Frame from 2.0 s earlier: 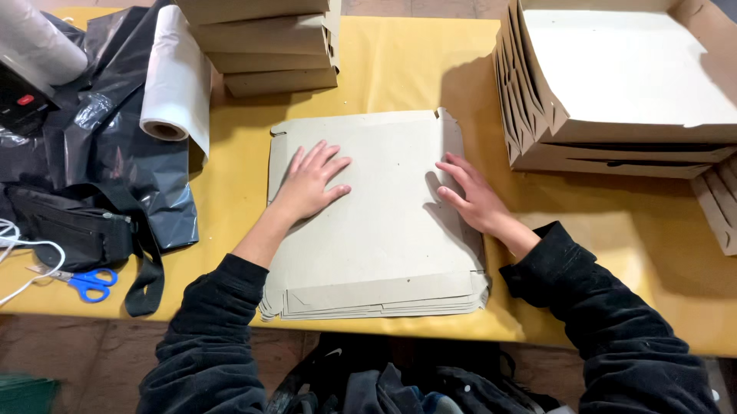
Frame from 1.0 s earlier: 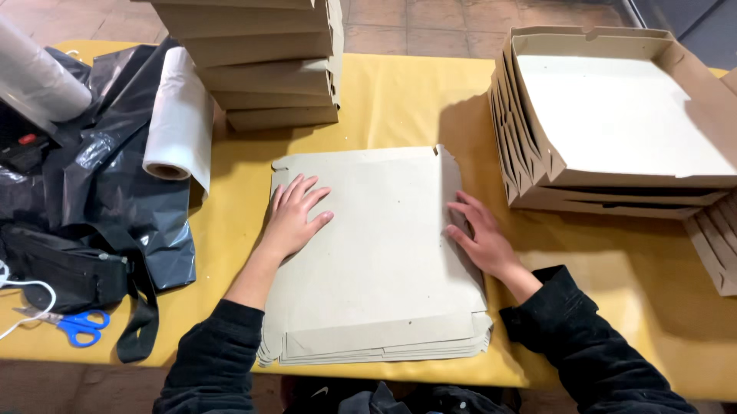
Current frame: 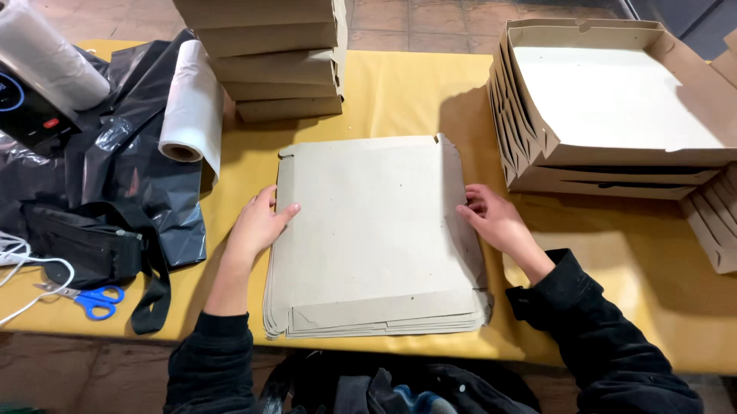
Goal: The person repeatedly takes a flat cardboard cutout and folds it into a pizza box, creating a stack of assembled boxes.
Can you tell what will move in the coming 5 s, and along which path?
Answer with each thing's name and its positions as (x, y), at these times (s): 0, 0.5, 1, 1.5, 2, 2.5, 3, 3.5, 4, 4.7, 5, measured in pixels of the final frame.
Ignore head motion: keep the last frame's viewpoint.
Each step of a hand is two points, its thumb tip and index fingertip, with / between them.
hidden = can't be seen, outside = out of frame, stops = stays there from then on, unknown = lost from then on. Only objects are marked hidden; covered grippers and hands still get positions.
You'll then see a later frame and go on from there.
left hand: (297, 206)/(273, 188) (273, 192)/(270, 186) (275, 192)/(268, 186) (381, 240)/(381, 205) (498, 305)/(531, 285) (483, 397)/(526, 392) (484, 411)/(539, 376) (310, 217)/(280, 189) (294, 217)/(267, 204) (283, 201)/(273, 214) (298, 200)/(286, 209)
right hand: (459, 210)/(467, 190) (468, 201)/(469, 186) (471, 201)/(476, 187) (430, 216)/(435, 199) (391, 166)/(400, 157) (405, 148)/(408, 143) (425, 142)/(424, 145) (458, 217)/(469, 202) (466, 217)/(477, 208) (451, 225)/(461, 218) (455, 215)/(472, 221)

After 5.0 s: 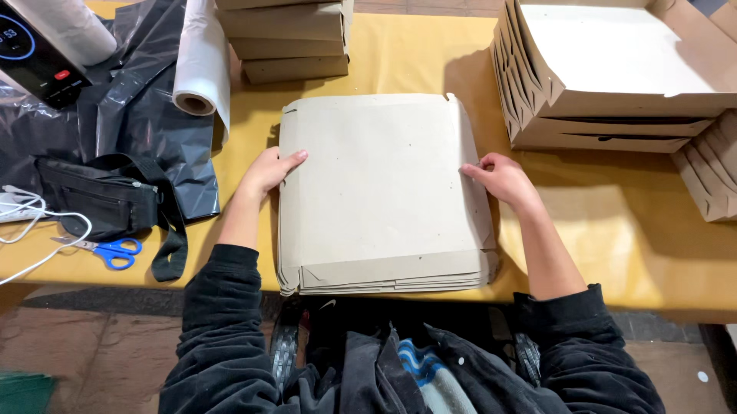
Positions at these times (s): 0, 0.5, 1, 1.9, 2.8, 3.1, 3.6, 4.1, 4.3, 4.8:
stack of flat cardboard cutouts: (382, 192) (397, 191) (386, 184) (424, 187) (393, 191) stops
cardboard pizza box tray: (620, 48) (620, 48) (620, 48) (620, 48) (620, 48) (620, 48) (629, 56) (643, 48) (599, 51) (444, 100)
left hand: (310, 156)/(297, 167) (319, 156)/(296, 162) (295, 141)/(291, 142) (268, 204)/(273, 185) (300, 209)/(300, 218) (319, 217)/(329, 219) (412, 244)/(418, 239) (400, 307)/(434, 261) (404, 294)/(428, 253) (407, 288)/(423, 254)
right hand: (463, 168)/(478, 175) (461, 159)/(494, 151) (471, 156)/(476, 146) (597, 170)/(552, 152) (493, 192)/(485, 199) (538, 175)/(527, 163) (537, 105)/(562, 96) (573, 100)/(583, 106) (557, 122)/(565, 122) (515, 204)/(518, 200)

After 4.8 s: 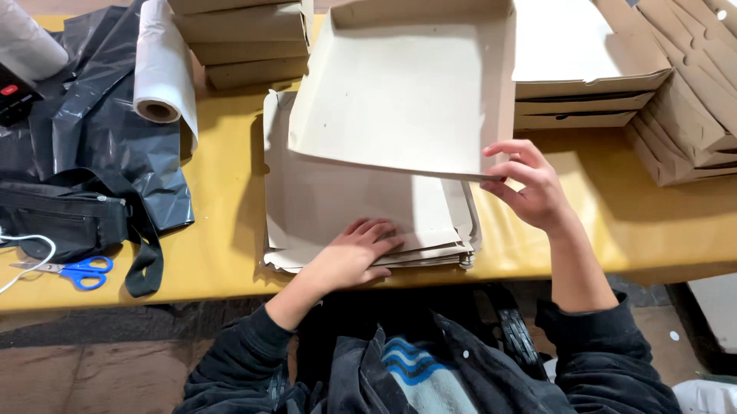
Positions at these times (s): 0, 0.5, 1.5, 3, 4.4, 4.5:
cardboard pizza box tray: (409, 92) (368, 150) (368, 150) (360, 156) (367, 167) (367, 167)
left hand: (390, 275)/(402, 240) (435, 241)/(439, 221) (442, 214)/(442, 207) (295, 199)/(285, 202) (289, 120)/(290, 101) (296, 112)/(299, 100)
right hand: (483, 180)/(485, 176) (455, 217)/(452, 212) (463, 220)/(464, 213) (306, 235)/(306, 228) (335, 201)/(331, 191) (336, 200)/(332, 191)

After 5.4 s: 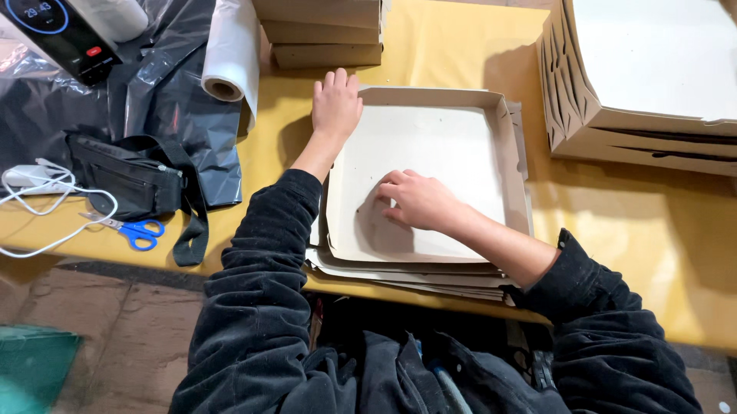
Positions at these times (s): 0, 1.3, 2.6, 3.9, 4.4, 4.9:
left hand: (356, 97)/(351, 91) (425, 126)/(429, 103) (496, 121)/(500, 108) (376, 152)/(361, 121) (375, 148)/(362, 120) (370, 185)/(369, 155)
right hand: (384, 213)/(379, 199) (494, 168)/(498, 159) (507, 171)/(502, 167) (458, 143)/(467, 115) (462, 145)/(473, 123) (466, 211)/(471, 181)

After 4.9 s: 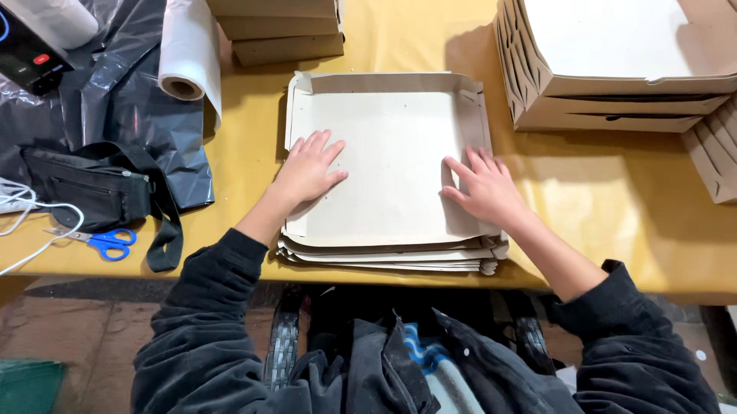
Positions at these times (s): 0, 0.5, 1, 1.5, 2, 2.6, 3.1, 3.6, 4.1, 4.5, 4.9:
cardboard pizza box tray: (622, 37) (622, 37) (622, 37) (622, 37) (631, 34) (629, 27) (578, 18) (503, 6) (410, 115) (412, 139) (411, 143)
left hand: (347, 173)/(343, 144) (343, 234)/(336, 198) (348, 240)/(334, 204) (400, 250)/(394, 222) (426, 263)/(423, 224) (423, 259)/(422, 225) (424, 256)/(421, 223) (422, 261)/(417, 221) (417, 260)/(417, 225) (418, 263)/(422, 247) (453, 258)/(458, 245)
right hand: (442, 188)/(445, 160) (449, 232)/(453, 198) (450, 235)/(457, 204) (531, 148)/(539, 133) (545, 38)/(553, 47) (556, 25)/(551, 38) unknown

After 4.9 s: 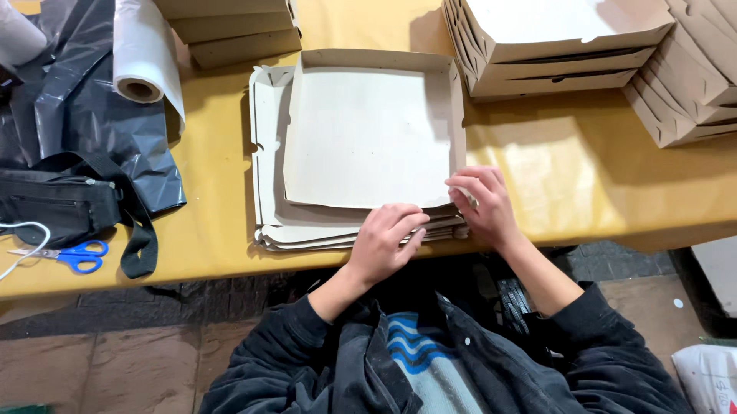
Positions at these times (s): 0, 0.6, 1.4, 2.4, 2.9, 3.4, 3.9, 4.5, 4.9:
cardboard pizza box tray: (375, 131) (377, 130) (377, 134) (369, 138) (356, 149) (361, 148) (367, 151) (362, 149) (361, 149)
left hand: (425, 232)/(428, 219) (449, 203)/(453, 191) (380, 185)/(381, 177) (308, 197)/(307, 191) (297, 210)/(297, 201) (288, 103)/(284, 96) (285, 79)/(290, 82) (283, 81)/(284, 74) (378, 74)/(373, 62)
right hand: (449, 190)/(448, 182) (456, 199)/(465, 174) (474, 194)/(467, 170) (342, 221)/(333, 219) (355, 235)/(345, 226) (426, 116)/(422, 105) (430, 82)/(433, 66) (426, 90)/(426, 74) (425, 102)/(426, 80)

